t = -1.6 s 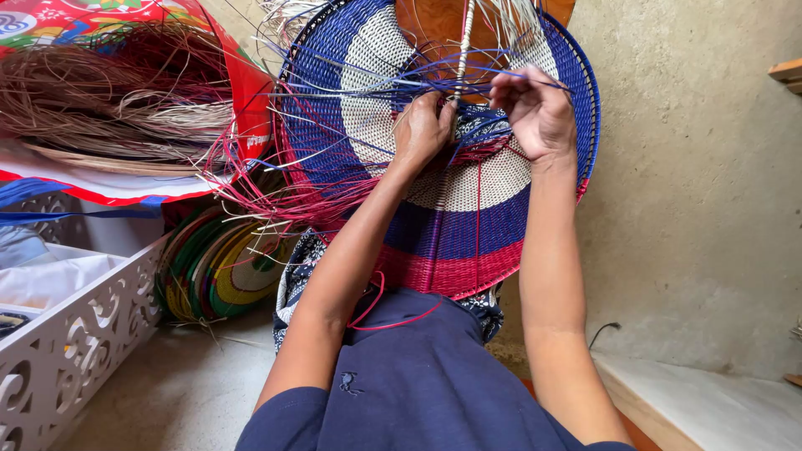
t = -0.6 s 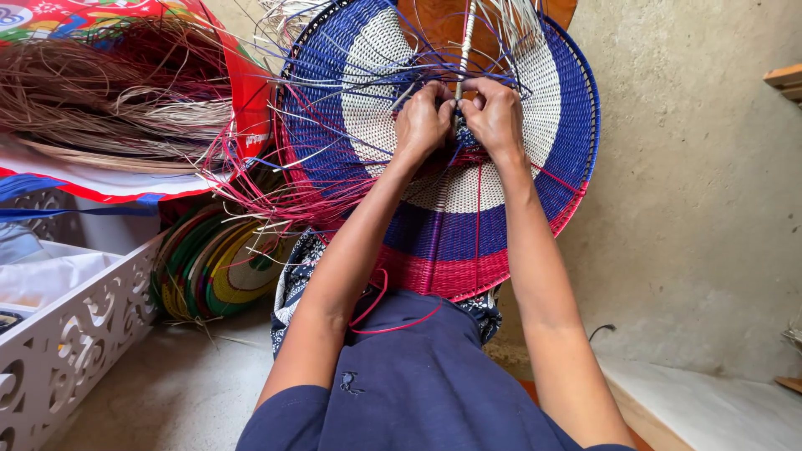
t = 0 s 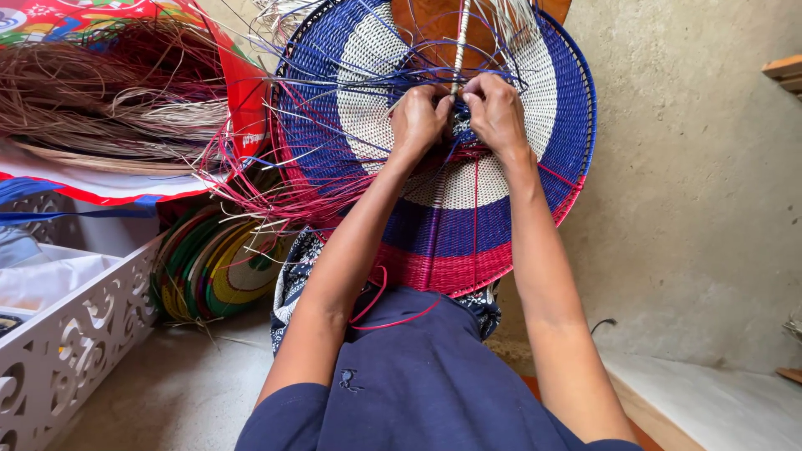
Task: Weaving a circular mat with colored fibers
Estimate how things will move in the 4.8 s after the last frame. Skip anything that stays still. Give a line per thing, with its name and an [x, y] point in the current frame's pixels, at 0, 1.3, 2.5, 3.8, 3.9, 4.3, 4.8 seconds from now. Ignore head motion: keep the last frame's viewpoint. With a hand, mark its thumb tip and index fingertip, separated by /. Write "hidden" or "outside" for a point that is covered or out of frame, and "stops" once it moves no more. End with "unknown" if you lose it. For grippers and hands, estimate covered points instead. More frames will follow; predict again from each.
right hand: [471, 96]/[470, 95] [480, 86]/[476, 84] [487, 121]/[482, 138] [470, 103]/[461, 90] [463, 94]/[462, 94] [471, 87]/[473, 93] [472, 92]/[471, 84]

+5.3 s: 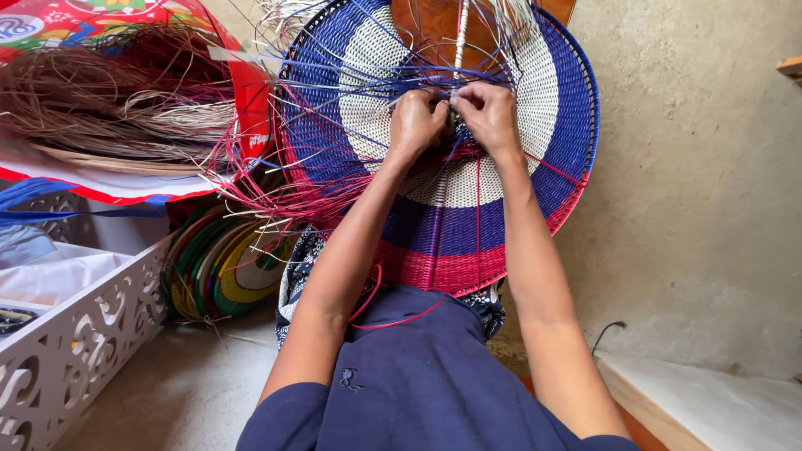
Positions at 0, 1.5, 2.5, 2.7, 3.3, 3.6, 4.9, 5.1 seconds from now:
left hand: [442, 104]/[441, 99] [448, 112]/[444, 118] [440, 105]/[440, 98] [440, 103]/[447, 102] [440, 103]/[439, 112] stops
right hand: [456, 101]/[453, 97] [460, 108]/[447, 106] [459, 103]/[460, 100] [500, 79]/[504, 77] [479, 92]/[478, 91] [470, 99]/[466, 87] [459, 98]/[457, 98] [466, 96]/[458, 94]

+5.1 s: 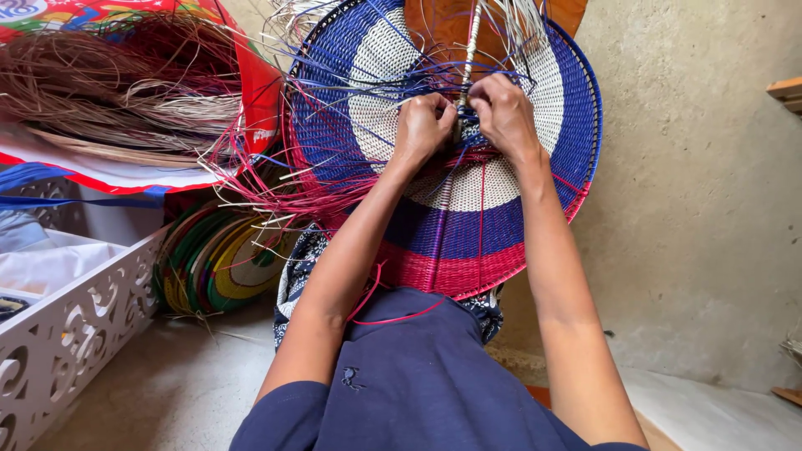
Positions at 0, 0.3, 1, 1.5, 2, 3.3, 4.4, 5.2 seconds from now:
left hand: [451, 110]/[448, 117] [451, 113]/[448, 108] [455, 108]/[452, 113] [464, 107]/[459, 104] [464, 119]/[463, 115] [295, 68]/[286, 62] [447, 111]/[446, 107] [450, 111]/[448, 131]
right hand: [478, 99]/[470, 97] [468, 101]/[455, 103] [475, 107]/[467, 101] [504, 77]/[495, 83] [496, 112]/[492, 110] [497, 119]/[496, 116] [473, 126]/[469, 123] [470, 130]/[469, 121]

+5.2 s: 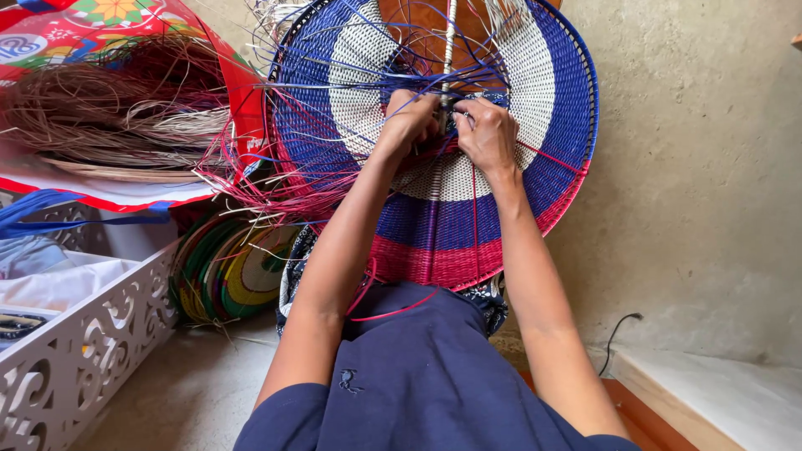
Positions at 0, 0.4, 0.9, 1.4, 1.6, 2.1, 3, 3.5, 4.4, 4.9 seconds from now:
circular blue, white and red woven mat with loose fiber ends: [434, 128] [436, 127] [435, 127] [437, 128] [437, 129] [438, 134] [507, 135] [529, 140] [452, 136] [434, 138]
left hand: [435, 100]/[436, 121] [439, 103]/[440, 128] [441, 111]/[441, 131] [450, 128]/[446, 125] [449, 118]/[447, 123] [449, 127]/[446, 127] [505, 153]/[488, 154] [498, 152]/[489, 153] [457, 141]/[450, 144] [445, 136]/[430, 139]
right hand: [457, 116]/[454, 108] [455, 121]/[454, 109] [455, 119]/[456, 116] [456, 126]/[460, 125] [457, 116]/[457, 99] [448, 119]/[452, 127] [521, 150]/[518, 136] [545, 180]/[527, 175] [477, 125]/[476, 133] [681, 124]/[614, 99]

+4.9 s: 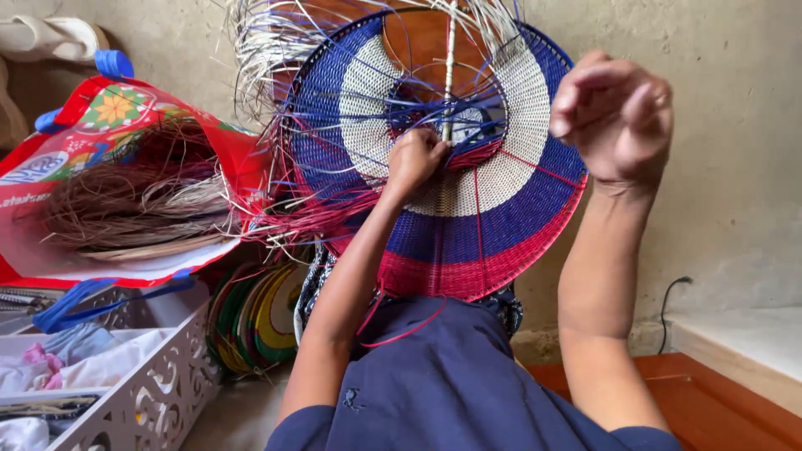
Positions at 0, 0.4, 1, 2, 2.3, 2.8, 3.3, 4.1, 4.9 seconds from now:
circular blue, white and red woven mat with loose fiber ends: [436, 150] [432, 149] [428, 147] [413, 153] [409, 155] [408, 151] [399, 152] [404, 150] [405, 143]
left hand: [446, 145]/[433, 152] [455, 131]/[454, 131] [485, 115]/[476, 112] [228, 152]/[220, 148] [446, 120]/[446, 119] [384, 145]/[375, 148] [268, 192]/[267, 189] [301, 201]/[298, 190] [411, 90]/[405, 97]
right hand: [649, 93]/[584, 84] [450, 185]/[454, 183] [437, 183]/[443, 184] [425, 182]/[430, 183] [426, 187]/[432, 189] [421, 183]/[426, 183] [414, 180]/[420, 184] [418, 179]/[423, 181] [419, 176]/[425, 175]

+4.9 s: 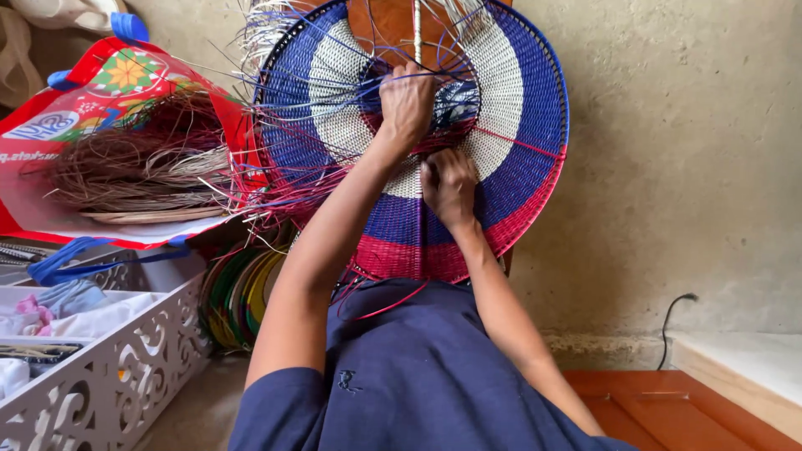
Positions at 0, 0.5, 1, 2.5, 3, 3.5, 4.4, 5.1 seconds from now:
circular blue, white and red woven mat with loose fiber ends: [412, 132] [403, 131] [410, 137] [396, 146] [401, 143] stops
left hand: [423, 79]/[417, 86] [382, 127]/[379, 127] [244, 206]/[238, 209] [292, 206]/[291, 205] [458, 85]/[441, 83] [392, 132]/[388, 135] [216, 178]/[196, 165] [395, 129]/[395, 124]

